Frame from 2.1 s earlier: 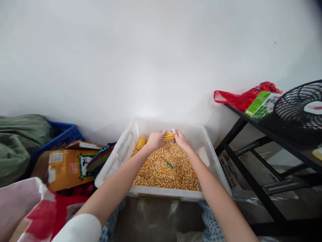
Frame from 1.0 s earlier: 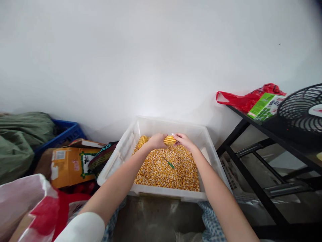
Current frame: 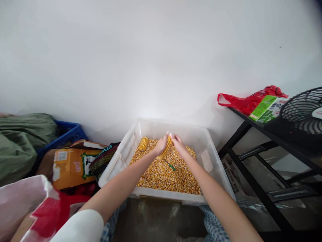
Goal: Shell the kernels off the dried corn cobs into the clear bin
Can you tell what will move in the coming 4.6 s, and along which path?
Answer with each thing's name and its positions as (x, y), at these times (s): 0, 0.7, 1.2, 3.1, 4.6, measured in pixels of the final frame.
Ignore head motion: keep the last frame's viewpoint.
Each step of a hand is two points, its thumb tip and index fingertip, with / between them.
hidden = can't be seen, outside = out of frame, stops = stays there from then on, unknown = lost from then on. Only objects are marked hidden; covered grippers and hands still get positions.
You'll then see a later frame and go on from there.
partly shelled yellow corn cob: (167, 146) (171, 149) (168, 149) (171, 144) (175, 144)
right hand: (172, 135)/(169, 137) (173, 136)/(174, 139) (173, 137)/(172, 139) (178, 133)/(177, 134) (181, 134)/(180, 136)

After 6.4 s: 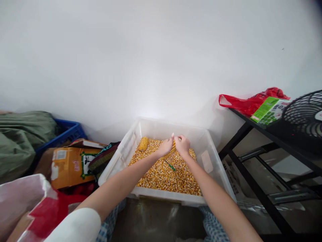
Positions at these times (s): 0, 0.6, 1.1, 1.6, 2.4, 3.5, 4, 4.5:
partly shelled yellow corn cob: (172, 147) (167, 152) (175, 145) (175, 144) (173, 144) (179, 137) (165, 135) (160, 140)
right hand: (176, 137)/(176, 140) (173, 139)/(173, 142) (184, 136)/(181, 138) (185, 135)/(182, 138) (183, 135)/(181, 139) (193, 131)/(189, 134) (168, 140)/(169, 134) (159, 151)/(162, 146)

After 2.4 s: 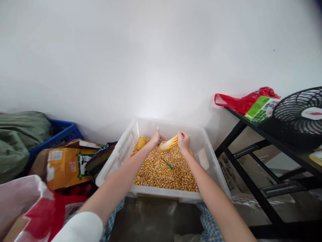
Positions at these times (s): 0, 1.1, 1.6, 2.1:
partly shelled yellow corn cob: (171, 143) (176, 136) (163, 134) (158, 140)
left hand: (159, 128)/(166, 141) (170, 131)/(171, 136) (151, 124)/(156, 128) (148, 125)/(158, 130)
right hand: (180, 134)/(179, 137) (189, 130)/(186, 133) (166, 139)/(167, 134) (157, 150)/(159, 145)

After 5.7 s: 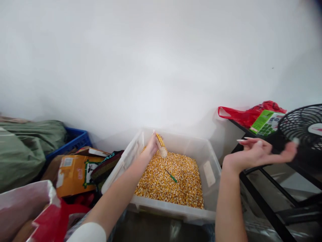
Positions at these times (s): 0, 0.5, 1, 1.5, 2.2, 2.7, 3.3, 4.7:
partly shelled yellow corn cob: (161, 145) (164, 145) (166, 148) (167, 148) (167, 150) stops
left hand: (154, 131)/(160, 136) (158, 133)/(165, 136) (163, 135)/(166, 138) (162, 135)/(166, 138) (165, 137)/(167, 140) unknown
right hand: (256, 143)/(289, 143) (163, 150)/(161, 150) (164, 151)/(163, 152) (165, 150)/(163, 152) (165, 157)/(164, 154) stops

